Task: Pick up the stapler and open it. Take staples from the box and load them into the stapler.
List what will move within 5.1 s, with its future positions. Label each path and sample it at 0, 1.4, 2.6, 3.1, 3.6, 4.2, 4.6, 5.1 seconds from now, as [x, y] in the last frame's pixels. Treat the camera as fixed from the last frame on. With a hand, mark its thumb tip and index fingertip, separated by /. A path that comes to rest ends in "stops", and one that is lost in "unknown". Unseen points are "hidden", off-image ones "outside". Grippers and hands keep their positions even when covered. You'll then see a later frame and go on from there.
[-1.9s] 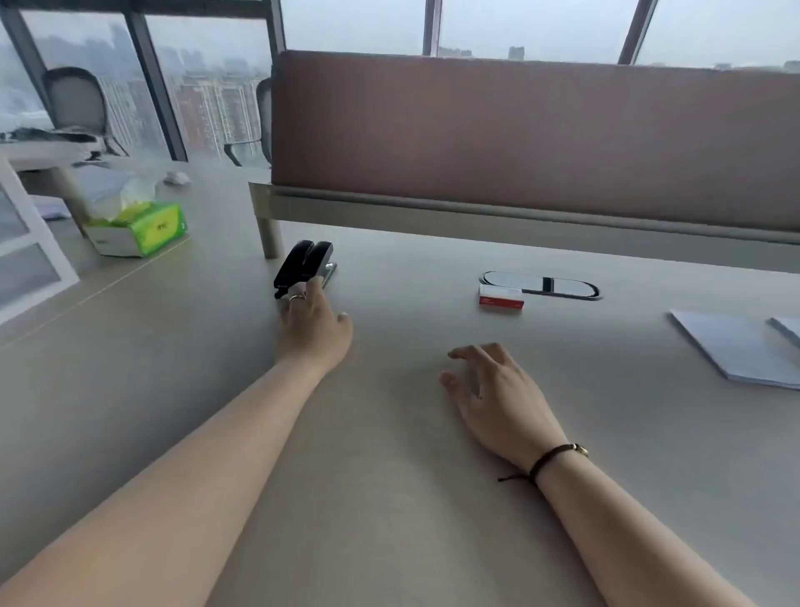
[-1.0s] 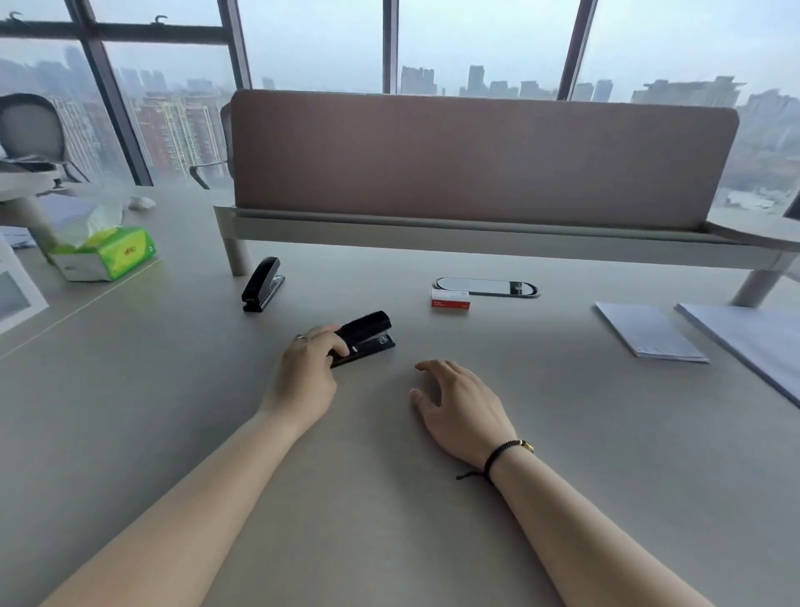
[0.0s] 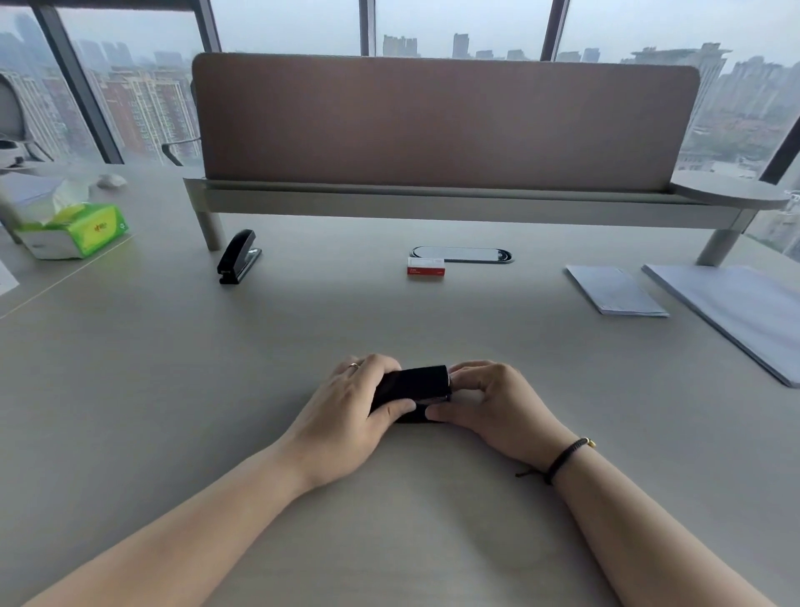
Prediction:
black stapler: [402, 393] [395, 394] [374, 412] stops
red and white staple box: [426, 268] [426, 268] [426, 268] [426, 268] [421, 297] [418, 339] stops
left hand: [407, 393]/[396, 373] [389, 354]/[374, 371] [332, 327]/[332, 333] [359, 284]/[359, 279] [381, 310]/[379, 270] [407, 352]/[409, 329] [398, 350]/[406, 320] [396, 335]/[393, 329]
right hand: [426, 409]/[423, 393] [429, 400]/[426, 389] [439, 408]/[437, 387] [425, 284]/[441, 256] [415, 301]/[418, 287] [421, 350]/[422, 326] [423, 349]/[423, 330] [427, 350]/[426, 335]

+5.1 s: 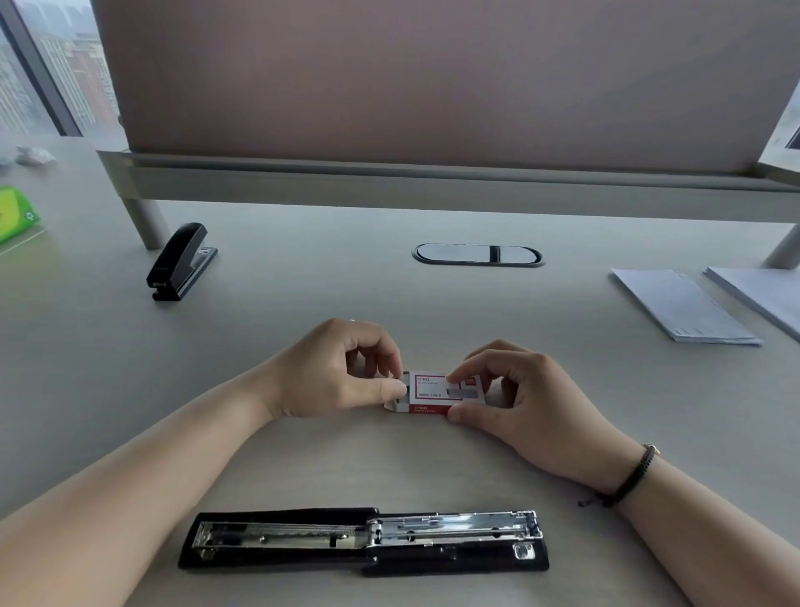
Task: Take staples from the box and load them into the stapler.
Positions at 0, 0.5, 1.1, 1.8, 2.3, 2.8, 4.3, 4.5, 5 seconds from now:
red and white staple box: [440, 393] [441, 392] [439, 392] [439, 392] [438, 393] [436, 394] [450, 416] stops
small strip of metal staples: hidden hidden hidden hidden hidden [403, 371] [471, 509] [479, 517] [491, 535]
left hand: [403, 390]/[398, 381] [403, 387]/[405, 375] [396, 368]/[394, 361] [399, 380]/[401, 373] [396, 376]/[395, 367] [401, 373]/[401, 367] [466, 536]/[477, 535] [473, 541]/[478, 533] [484, 542]/[496, 530]
right hand: [450, 412]/[447, 387] [448, 412]/[447, 385] [448, 412]/[447, 384] [447, 411]/[447, 383] [447, 412]/[446, 386] [446, 413]/[448, 389] [483, 516]/[484, 489] [490, 526]/[496, 505] [510, 542]/[487, 522]

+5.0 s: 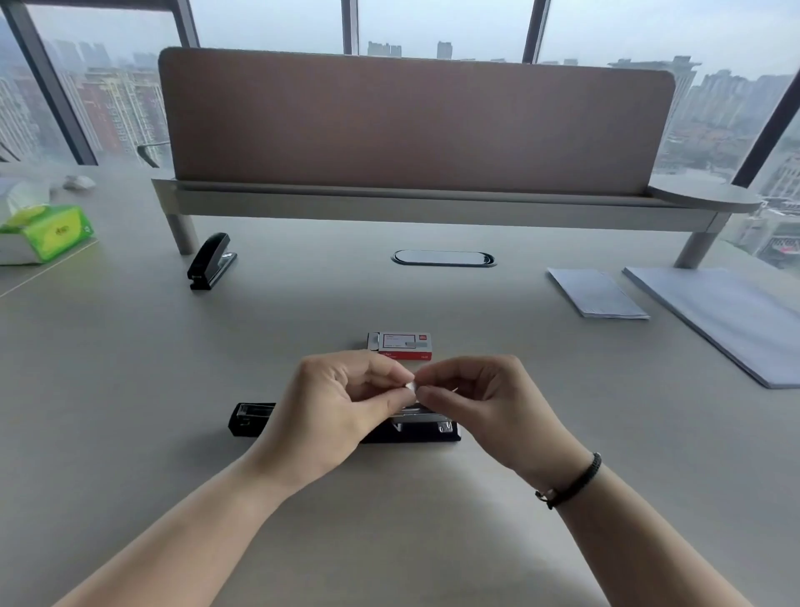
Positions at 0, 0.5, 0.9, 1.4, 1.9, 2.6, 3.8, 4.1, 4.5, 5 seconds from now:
black stapler: [381, 429] [381, 429] [372, 421] [372, 423] [372, 421] [371, 422] [356, 414] [391, 404] [393, 414] [393, 417]
small strip of metal staples: [411, 389] [416, 384] [439, 403] [432, 409] [430, 411] hidden hidden hidden hidden hidden
left hand: [408, 396]/[413, 384] [403, 393]/[413, 387] [407, 423]/[412, 384] [404, 425]/[413, 391] [406, 425]/[410, 379] [404, 425]/[406, 378] [301, 433]/[290, 394] [400, 420]/[394, 396] [398, 426]/[402, 394] [409, 426]/[409, 383]
right hand: [420, 391]/[410, 385] [415, 394]/[421, 391] [439, 409]/[441, 407] [431, 416]/[431, 413] [434, 418]/[431, 399] [435, 425]/[435, 418] [427, 430]/[429, 421] [425, 431]/[431, 432] [435, 377]/[433, 381] [435, 378]/[429, 377]

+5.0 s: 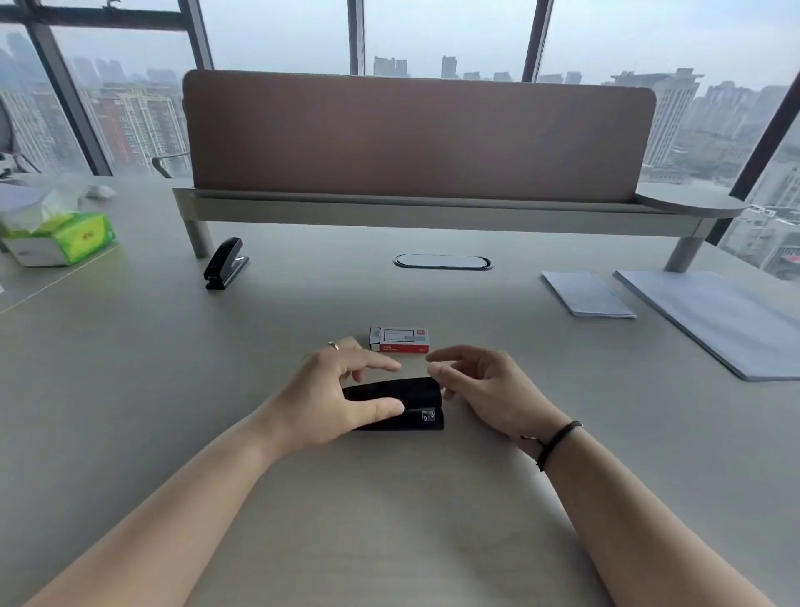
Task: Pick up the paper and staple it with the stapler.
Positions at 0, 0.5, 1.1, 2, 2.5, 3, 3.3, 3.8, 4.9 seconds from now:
small white paper sheets: [588, 294] [588, 294] [594, 288] [602, 277] [599, 266] [584, 259] [528, 268] [471, 362] [477, 350]
left hand: [405, 404]/[406, 367] [517, 315]/[518, 303] [568, 283]/[553, 264] [591, 302]/[584, 288] [571, 287]/[568, 281] [560, 278]/[551, 279] [494, 290]/[490, 291] [395, 378]/[384, 406] [413, 363]/[401, 363]
right hand: [429, 365]/[425, 364] [560, 307]/[564, 300] [601, 312]/[583, 303] [599, 305]/[587, 307] [608, 295]/[616, 285] [610, 275]/[608, 281] [536, 300]/[544, 318] [488, 390]/[484, 381] [489, 389]/[492, 383]

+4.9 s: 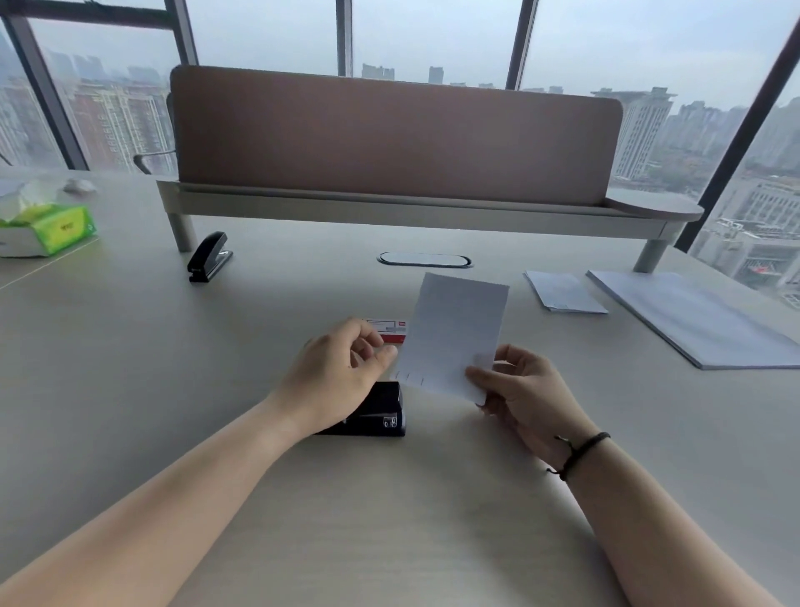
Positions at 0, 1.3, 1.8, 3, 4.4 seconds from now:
black stapler: [371, 412] [361, 414] [365, 418] [377, 431] [303, 412]
small white paper sheets: [454, 337] [417, 374] [419, 375] [423, 377] [476, 387]
left hand: [392, 347]/[381, 348] [406, 346]/[409, 348] [406, 349]/[410, 335] [395, 367]/[419, 335] [474, 492]/[449, 423]
right hand: [465, 373]/[468, 368] [421, 396]/[422, 377] [420, 397]/[419, 379] [412, 395]/[407, 372] [492, 457]/[489, 429]

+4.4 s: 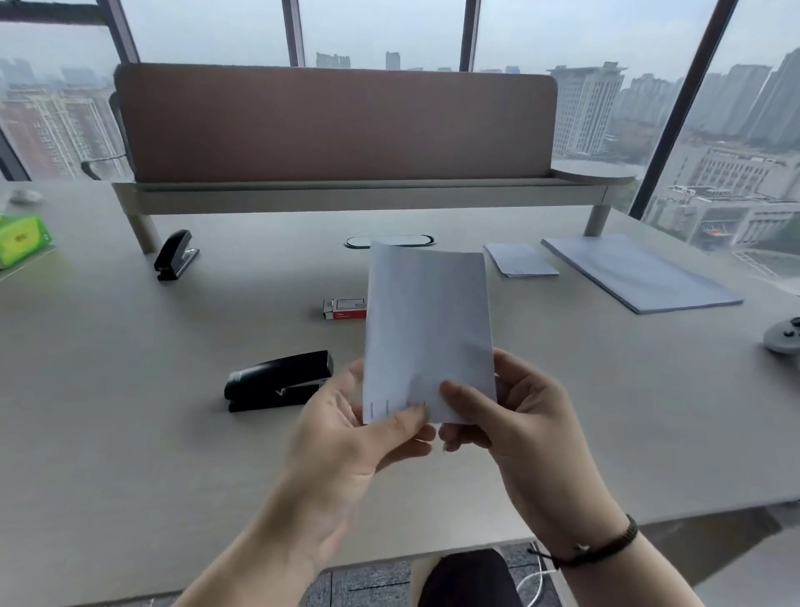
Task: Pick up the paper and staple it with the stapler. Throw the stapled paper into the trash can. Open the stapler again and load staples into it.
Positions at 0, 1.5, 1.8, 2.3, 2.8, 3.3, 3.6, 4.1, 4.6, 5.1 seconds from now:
black stapler: [279, 382] [279, 382] [279, 382] [279, 382] [279, 382] [279, 382] [279, 382] [279, 382] [298, 380] [249, 323]
small white paper sheets: [428, 334] [435, 482] [509, 359] outside outside outside outside hidden hidden hidden
left hand: [429, 415]/[409, 369] [397, 417]/[405, 405] [498, 429]/[483, 447] outside outside outside outside outside [285, 372]/[276, 347] [217, 337]/[212, 317]
right hand: [444, 389]/[440, 367] [426, 426]/[435, 414] [539, 436]/[534, 430] outside outside outside outside outside [323, 382]/[337, 347] [288, 328]/[293, 318]

